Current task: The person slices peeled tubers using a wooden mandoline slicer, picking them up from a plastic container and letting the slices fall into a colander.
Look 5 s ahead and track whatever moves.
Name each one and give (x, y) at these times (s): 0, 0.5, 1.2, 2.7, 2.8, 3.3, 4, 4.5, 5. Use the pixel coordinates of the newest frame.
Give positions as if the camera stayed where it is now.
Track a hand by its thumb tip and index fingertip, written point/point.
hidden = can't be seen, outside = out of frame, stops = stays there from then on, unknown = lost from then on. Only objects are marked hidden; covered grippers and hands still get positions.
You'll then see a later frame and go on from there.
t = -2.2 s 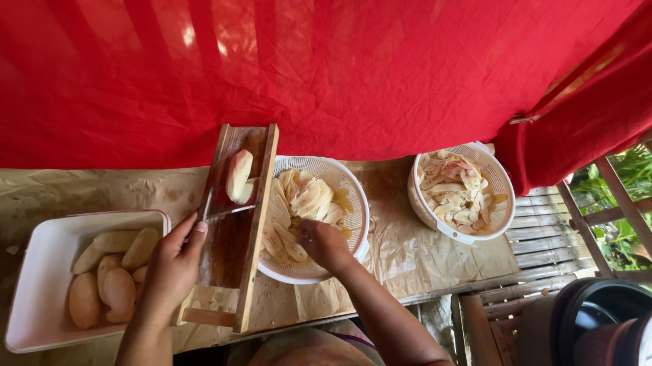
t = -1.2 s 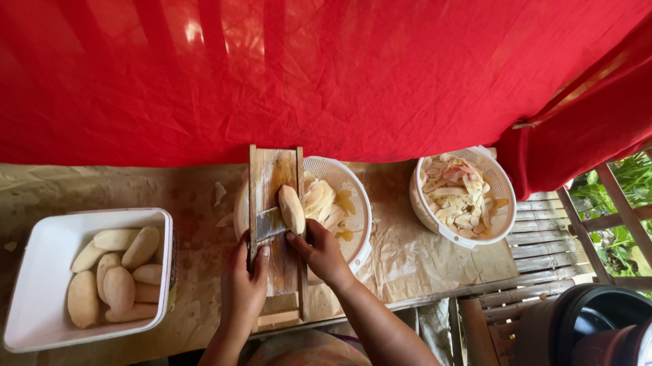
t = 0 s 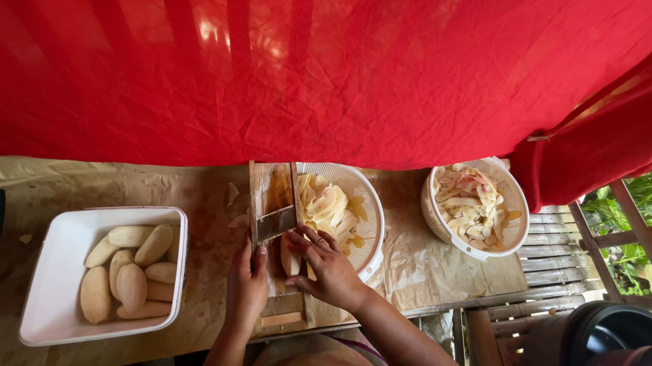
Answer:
partly sliced peeled tuber: (290, 254) (289, 197) (289, 231) (288, 266) (291, 255) (288, 268) (285, 261) (288, 261) (289, 219)
right hand: (287, 285)/(291, 246) (282, 221)/(284, 184) (281, 250)/(279, 211) (280, 284)/(280, 244) (285, 272)/(284, 236) (287, 285)/(285, 250) (282, 279)/(278, 243) (289, 280)/(284, 243) (289, 233)/(284, 199)

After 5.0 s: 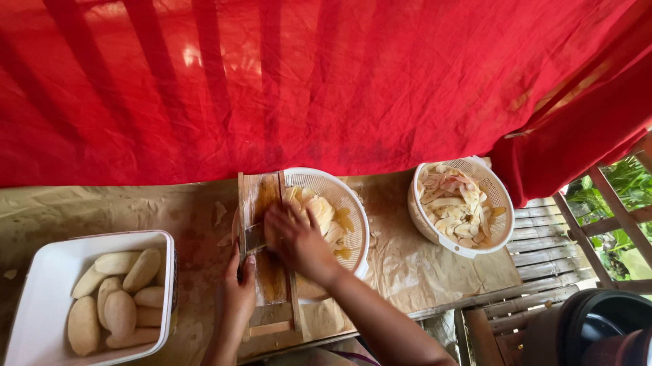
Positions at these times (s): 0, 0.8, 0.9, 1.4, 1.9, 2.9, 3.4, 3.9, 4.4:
partly sliced peeled tuber: (274, 230) (274, 273) (273, 239) (273, 276) (275, 243) (274, 217) (275, 259) (274, 217) (276, 232)
right hand: (275, 244)/(267, 211) (273, 295)/(265, 261) (271, 255)/(265, 223) (273, 296)/(265, 264) (271, 259)/(267, 230) (269, 232)/(266, 204) (275, 274)/(269, 246) (270, 233)/(267, 205) (272, 248)/(269, 220)

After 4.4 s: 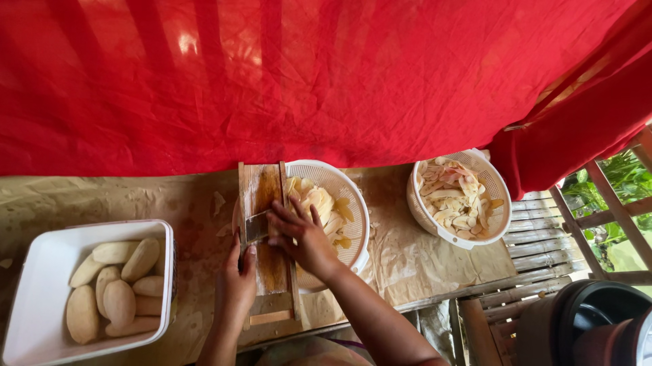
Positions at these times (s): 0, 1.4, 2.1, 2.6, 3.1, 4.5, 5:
partly sliced peeled tuber: (275, 228) (275, 260) (276, 251) (275, 216) (275, 230) (272, 253) (273, 225)
right hand: (272, 244)/(268, 216) (272, 273)/(267, 249) (273, 261)/(268, 239) (270, 224)/(267, 204) (271, 238)/(268, 217) (269, 263)/(267, 245) (268, 233)/(268, 219)

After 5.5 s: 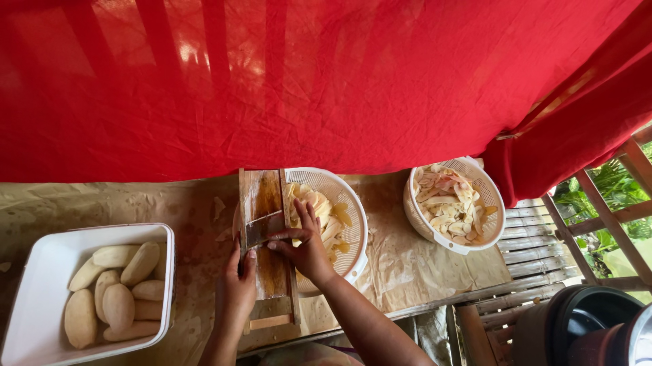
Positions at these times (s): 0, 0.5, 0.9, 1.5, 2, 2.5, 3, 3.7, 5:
wooden mandoline slicer: (266, 248) (265, 248) (266, 247) (265, 255) (242, 245) (251, 251) (250, 241) (255, 236) (255, 236)
partly sliced peeled tuber: (273, 241) (272, 246) (276, 233) (316, 202) hidden hidden hidden hidden hidden
whole peeled tuber: (141, 263) (141, 263) (141, 263) (141, 263) (141, 263) (141, 263) (141, 263) (141, 262) (298, 256)
white plastic colander: (303, 232) (303, 232) (303, 232) (303, 232) (303, 232) (305, 230) (291, 235) stops
pile of pale tuber slices: (318, 220) (318, 220) (318, 220) (318, 220) (308, 221) (308, 226) (304, 232) (302, 229) (298, 225)
left hand: (254, 251)/(240, 230) (254, 251)/(242, 233) (254, 252)/(242, 232) (248, 260)/(237, 242) (220, 243)/(231, 230) (233, 253)/(230, 240) (236, 247)/(226, 234) (138, 266)/(125, 245) (299, 271)/(293, 267)
right hand: (270, 249)/(271, 237) (271, 252)/(272, 240) (271, 240)/(275, 227) (298, 193)/(301, 193) (283, 259)/(280, 252) (357, 219)/(368, 198) (344, 232)/(359, 211) (346, 228)/(353, 209) (305, 255)/(302, 224)

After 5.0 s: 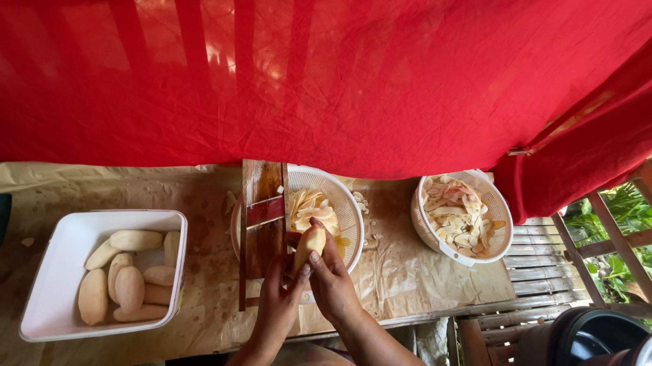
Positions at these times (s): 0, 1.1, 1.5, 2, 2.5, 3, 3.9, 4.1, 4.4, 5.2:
whole peeled tuber: (309, 250) (274, 190) (279, 225) (279, 258) (277, 262) (277, 220) (277, 223) (273, 184) (278, 261) (276, 185)
left hand: (308, 266)/(302, 262) (255, 256)/(239, 236) (256, 259)/(237, 230) (256, 257)/(240, 235) stops
right hand: (315, 249)/(313, 220) (272, 194)/(282, 171) (287, 242)/(283, 208) (278, 276)/(281, 242) (273, 279)/(272, 247) (273, 234)/(276, 203) (273, 238)/(279, 213) (267, 190)/(269, 165) (280, 284)/(277, 255) (272, 191)/(276, 168)

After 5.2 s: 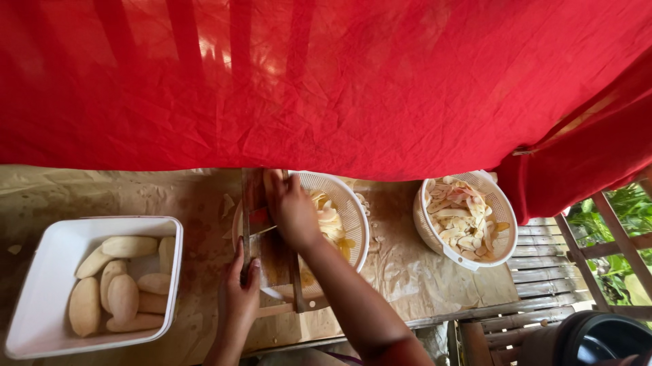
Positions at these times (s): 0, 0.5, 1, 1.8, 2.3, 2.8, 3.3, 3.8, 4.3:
wooden mandoline slicer: (269, 240) (269, 236) (268, 237) (269, 239) (242, 233) (242, 230) (245, 228) (268, 242) (267, 244)
whole peeled tuber: (274, 188) (278, 225) (277, 272) (273, 193) (260, 175) (261, 168) (264, 169) (276, 184) (275, 247)
pile of pale tuber slices: (324, 226) (324, 226) (324, 226) (324, 226) (304, 242) (308, 238) (309, 238) (316, 237) (316, 237)
left hand: (258, 263)/(241, 240) (259, 264)/(241, 236) (258, 263)/(241, 240) (256, 262)/(239, 239) (220, 254)/(220, 234) (216, 251)/(213, 228) (221, 251)/(216, 228) (250, 270)/(240, 246) (255, 266)/(239, 244)
right hand: (270, 194)/(273, 171) (279, 247)/(280, 221) (276, 297)/(275, 267) (270, 207)/(274, 188) (290, 191)/(289, 186) (278, 226)/(279, 218) (315, 193)/(311, 192) (284, 199)/(282, 172) (279, 282)/(271, 242)

